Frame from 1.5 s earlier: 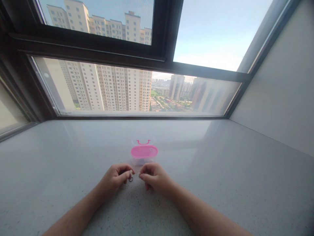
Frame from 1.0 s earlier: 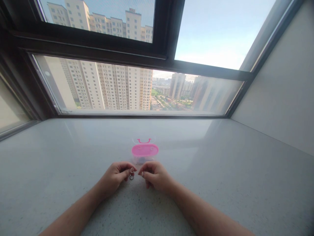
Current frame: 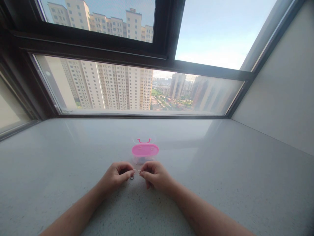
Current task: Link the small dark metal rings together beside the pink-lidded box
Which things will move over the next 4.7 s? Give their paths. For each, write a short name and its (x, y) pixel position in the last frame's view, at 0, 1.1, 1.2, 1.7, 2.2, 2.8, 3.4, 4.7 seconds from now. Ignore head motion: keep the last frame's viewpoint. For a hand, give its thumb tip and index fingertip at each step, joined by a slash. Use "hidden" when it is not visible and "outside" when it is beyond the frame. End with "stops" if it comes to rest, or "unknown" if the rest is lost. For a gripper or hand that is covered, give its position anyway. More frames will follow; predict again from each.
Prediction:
small pale yellow ring: (137, 172) (137, 174) (137, 174) (137, 174) (131, 162) hidden hidden (139, 151)
left hand: (134, 172)/(134, 177) (136, 176)/(136, 179) (136, 176)/(136, 180) (136, 175)/(136, 180) (130, 164)/(129, 168) (136, 151)/(136, 153) (139, 152)/(138, 154) (127, 171)/(128, 171)
right hand: (140, 174)/(141, 176) (138, 175)/(139, 179) (138, 175)/(139, 179) (138, 176)/(135, 180) (140, 176)/(134, 175) (140, 177)/(134, 177) (140, 176)/(135, 177) (133, 182)/(130, 169)

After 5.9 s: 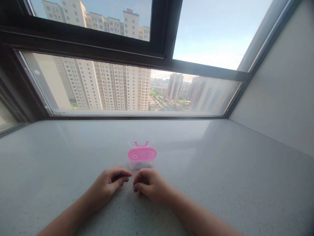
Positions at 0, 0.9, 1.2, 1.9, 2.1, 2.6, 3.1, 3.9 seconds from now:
small dark ring: (127, 179) (127, 185) (127, 186) (127, 186) (126, 184) (126, 181) (128, 179) (129, 179)
left hand: (126, 179)/(132, 179) (127, 184)/(129, 185) (128, 186)/(127, 187) (128, 186)/(127, 189) (127, 184)/(128, 186) stops
right hand: (137, 188)/(134, 186) (133, 191)/(134, 188) (133, 193)/(136, 189) (132, 193)/(135, 190) (134, 192)/(133, 191) (137, 188)/(133, 189) (135, 187)/(135, 188) (134, 186)/(134, 188)

